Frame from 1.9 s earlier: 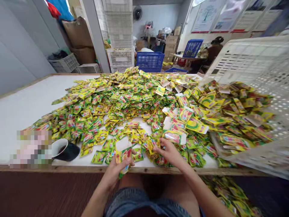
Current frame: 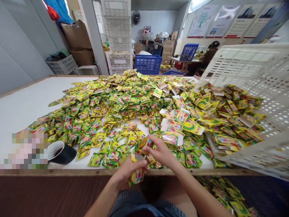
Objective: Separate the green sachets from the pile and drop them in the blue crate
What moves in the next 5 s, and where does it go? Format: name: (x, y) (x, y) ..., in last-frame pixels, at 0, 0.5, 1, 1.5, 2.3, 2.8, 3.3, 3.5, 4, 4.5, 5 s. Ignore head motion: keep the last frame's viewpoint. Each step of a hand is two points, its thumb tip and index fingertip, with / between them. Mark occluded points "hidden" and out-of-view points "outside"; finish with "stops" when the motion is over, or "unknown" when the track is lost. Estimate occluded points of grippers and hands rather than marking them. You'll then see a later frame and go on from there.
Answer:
small yellow-green carton: (137, 169) (137, 169) (141, 157) (139, 157) (141, 160) (141, 159) (141, 160) (140, 160) (163, 161) hidden hidden
small yellow-green carton: hidden hidden hidden hidden hidden hidden hidden hidden hidden (128, 123) (117, 144)
bunch of green-yellow sachets: (143, 145) (139, 149) hidden hidden hidden hidden hidden hidden hidden hidden hidden
left hand: (147, 161)/(145, 164) (147, 164)/(145, 163) (148, 157)/(145, 147) (140, 158)/(136, 148) (138, 157)/(140, 154) (139, 151)/(140, 150) (138, 154)/(140, 152) (137, 157)/(140, 153) (136, 147)/(136, 139) (131, 125)/(131, 121) (109, 139)/(120, 138)
right hand: (143, 147)/(145, 144) (139, 155)/(140, 148) (149, 153)/(146, 150) (142, 152)/(143, 155) (143, 157)/(142, 155) (143, 151)/(142, 151) (144, 153)/(143, 153) (145, 153)/(142, 153) (171, 154)/(165, 151) (172, 160)/(169, 158) (151, 163)/(151, 153)

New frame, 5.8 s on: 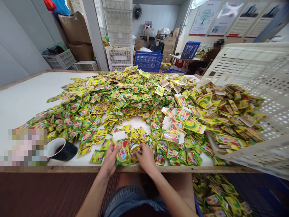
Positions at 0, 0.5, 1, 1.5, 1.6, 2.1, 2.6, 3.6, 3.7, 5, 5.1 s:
small yellow-green carton: (122, 149) (129, 156) (131, 155) (138, 159) (138, 160) (142, 152) (142, 152) (142, 154) (141, 155) stops
bunch of green-yellow sachets: (136, 152) (144, 141) (150, 141) (138, 143) (137, 146) hidden hidden hidden hidden hidden hidden
left hand: (123, 144)/(121, 139) (133, 154)/(133, 150) (139, 154)/(137, 154) (147, 160)/(143, 159) (148, 160)/(143, 158) (149, 151)/(147, 144) (145, 152)/(137, 143) (143, 147)/(142, 145) (142, 148)/(142, 146) (140, 149)/(140, 148) (140, 149)/(140, 147)
right hand: (136, 153)/(139, 149) (143, 141)/(146, 139) (149, 142)/(148, 136) (142, 144)/(139, 142) (140, 147)/(137, 145) (144, 149)/(144, 151) (149, 150)/(148, 145) (145, 147)/(144, 146) (145, 147)/(144, 147) (144, 150)/(143, 148) (144, 150)/(143, 148)

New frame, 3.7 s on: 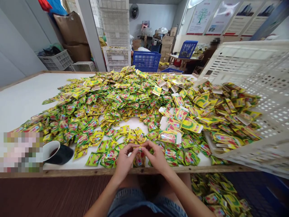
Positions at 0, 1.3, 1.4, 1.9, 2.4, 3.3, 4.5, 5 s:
small yellow-green carton: (170, 137) (170, 137) (170, 137) (170, 137) (170, 137) (123, 147) (127, 146) (132, 147)
bunch of green-yellow sachets: hidden hidden hidden hidden hidden hidden (140, 132) (144, 140)
left hand: (139, 149)/(140, 147) (138, 150)/(138, 149) (137, 150)/(138, 148) (139, 155)/(139, 149) (144, 156)/(145, 152) (125, 148)/(126, 146) (131, 146)/(130, 143) (137, 151)/(136, 145)
right hand: (143, 148)/(142, 148) (142, 151)/(141, 149) (142, 151)/(141, 149) (140, 152)/(139, 147) (192, 153)/(193, 145) (151, 152)/(152, 142) (141, 137)/(142, 132) (144, 141)/(143, 134)

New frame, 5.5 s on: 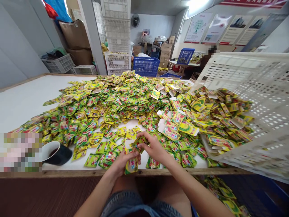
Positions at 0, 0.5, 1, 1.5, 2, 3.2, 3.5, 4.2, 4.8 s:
small yellow-green carton: (131, 162) (134, 162) (133, 162) (137, 158) (138, 157) (138, 158) stops
bunch of green-yellow sachets: (139, 143) (135, 147) (134, 146) (136, 149) hidden hidden hidden hidden hidden
left hand: (138, 153)/(138, 153) (145, 160)/(141, 157) (141, 157)/(140, 156) (146, 155)/(141, 152) (142, 155)/(141, 148) (136, 149)/(136, 148) (136, 153)/(136, 150) (136, 153)/(131, 146) (136, 154)/(131, 146)
right hand: (139, 144)/(138, 137) (138, 147)/(134, 142) (139, 146)/(132, 136) (139, 149)/(137, 147) (136, 152)/(136, 151) (140, 148)/(139, 149) (141, 153)/(139, 151) (136, 150)/(135, 149) (135, 150)/(134, 150)

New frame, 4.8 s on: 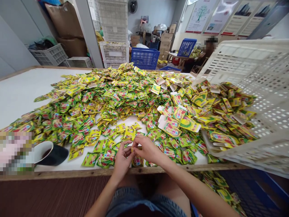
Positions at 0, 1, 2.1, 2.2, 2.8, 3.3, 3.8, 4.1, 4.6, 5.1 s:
small yellow-green carton: (137, 157) (138, 157) (138, 157) (138, 157) (138, 157) (142, 157) (172, 170) hidden hidden hidden
small yellow-green carton: (170, 128) (170, 128) (170, 128) (170, 128) (170, 128) (170, 128) (170, 128) (170, 128) (145, 138) (118, 160)
left hand: (136, 152)/(130, 144) (138, 152)/(132, 143) (137, 154)/(133, 144) (136, 152)/(135, 146) (134, 154)/(136, 152) (140, 155)/(139, 145) (177, 178)/(168, 152) (163, 168)/(158, 153) (137, 153)/(134, 144) (122, 153)/(117, 142)
right hand: (135, 148)/(134, 148) (135, 147)/(134, 147) (136, 151)/(136, 150) (137, 149)/(137, 148) (139, 152)/(139, 152) (145, 152)/(143, 149) (186, 174)/(184, 168) (197, 156)/(197, 148) (147, 148)/(151, 135) (129, 138)/(129, 128)

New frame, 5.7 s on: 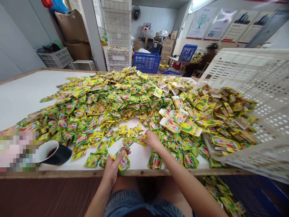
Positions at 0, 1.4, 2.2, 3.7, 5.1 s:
small yellow-green carton: (122, 160) (138, 164) (140, 160) (138, 158) (180, 174)
bunch of green-yellow sachets: (142, 139) (138, 148) (140, 147) hidden hidden
left hand: (126, 155)/(123, 144) (149, 159)/(145, 155) (150, 157)/(147, 152) (135, 154)/(135, 152) (130, 151)/(130, 146)
right hand: (141, 140)/(146, 135) (143, 148)/(140, 145) (143, 147)/(141, 142) (142, 152)/(141, 153) (172, 160)/(172, 162)

